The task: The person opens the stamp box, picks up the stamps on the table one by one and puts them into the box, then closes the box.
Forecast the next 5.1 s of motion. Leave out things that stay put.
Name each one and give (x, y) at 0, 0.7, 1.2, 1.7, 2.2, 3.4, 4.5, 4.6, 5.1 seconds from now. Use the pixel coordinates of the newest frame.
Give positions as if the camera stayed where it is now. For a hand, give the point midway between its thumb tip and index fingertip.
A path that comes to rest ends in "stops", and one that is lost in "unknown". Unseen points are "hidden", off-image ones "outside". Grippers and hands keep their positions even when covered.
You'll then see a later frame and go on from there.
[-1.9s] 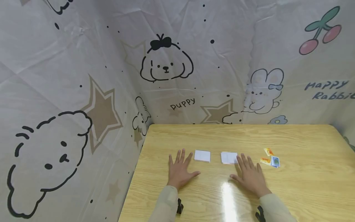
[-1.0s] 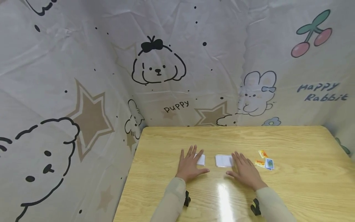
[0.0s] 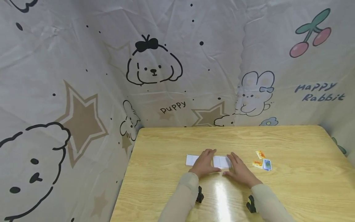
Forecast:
clear plastic box lid: (221, 162) (221, 162) (222, 161) (222, 162) (223, 162) (228, 171) (226, 183) stops
right hand: (224, 162) (223, 161) (224, 161) (225, 162) (225, 163) (231, 169) (229, 182) stops

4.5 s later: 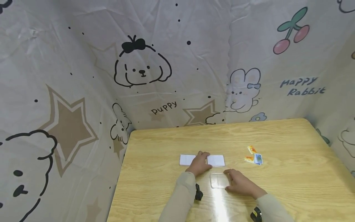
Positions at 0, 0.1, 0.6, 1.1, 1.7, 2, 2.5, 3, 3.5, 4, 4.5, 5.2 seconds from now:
left hand: (210, 158) (210, 158) (210, 158) (210, 157) (198, 155) (190, 153) (184, 156) stops
right hand: (223, 178) (223, 179) (223, 181) (223, 175) (215, 169) (210, 167) (203, 165) (196, 162) (193, 160) stops

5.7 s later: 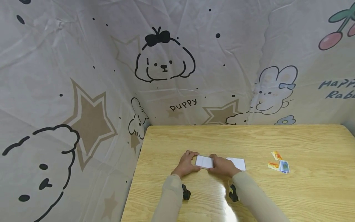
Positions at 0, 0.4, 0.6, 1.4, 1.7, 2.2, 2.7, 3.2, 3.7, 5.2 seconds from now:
clear plastic box lid: (205, 162) (205, 162) (206, 162) (208, 165) (210, 173) (209, 182) (208, 184) (205, 184) stops
right hand: (208, 162) (208, 162) (209, 162) (212, 165) (213, 171) (214, 180) (213, 181) (210, 181) (208, 182) (238, 167)

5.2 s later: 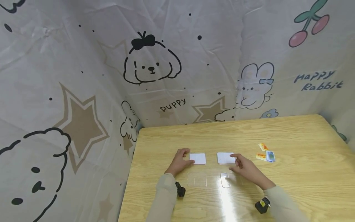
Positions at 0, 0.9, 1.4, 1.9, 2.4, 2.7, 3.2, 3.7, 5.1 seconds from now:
blue-green stamp with white border: (270, 156) (270, 156) (270, 156) (270, 156) (270, 156) (271, 156) (271, 156) (272, 157) (241, 154)
left hand: (192, 154) (212, 150) (220, 152) (220, 154) stops
right hand: (228, 160) (253, 153) (265, 155) (269, 156) (270, 155) (268, 153) (267, 154) (267, 155) (237, 153)

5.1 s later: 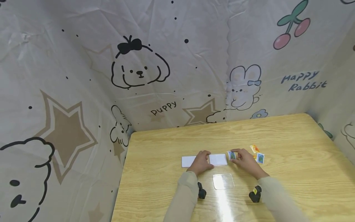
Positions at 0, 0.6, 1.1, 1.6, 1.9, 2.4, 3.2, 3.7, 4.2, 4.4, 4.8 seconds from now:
blue-green stamp with white border: (232, 155) (222, 159) (218, 160) (215, 159) stops
right hand: (229, 154) (218, 158) (216, 159) (214, 158) (213, 158) (213, 158) (234, 156) (250, 156) (257, 157) stops

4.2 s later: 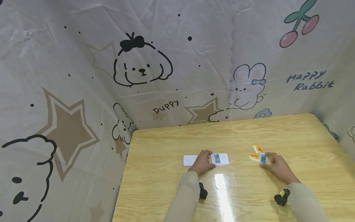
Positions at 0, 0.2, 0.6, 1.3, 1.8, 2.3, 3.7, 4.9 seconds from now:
blue-green stamp with white border: (263, 158) (264, 158) (263, 159) (263, 159) (259, 159) (241, 158) (225, 158) (225, 158)
right hand: (260, 157) (260, 157) (260, 158) (260, 158) (256, 157) (239, 157) (223, 157) (224, 175)

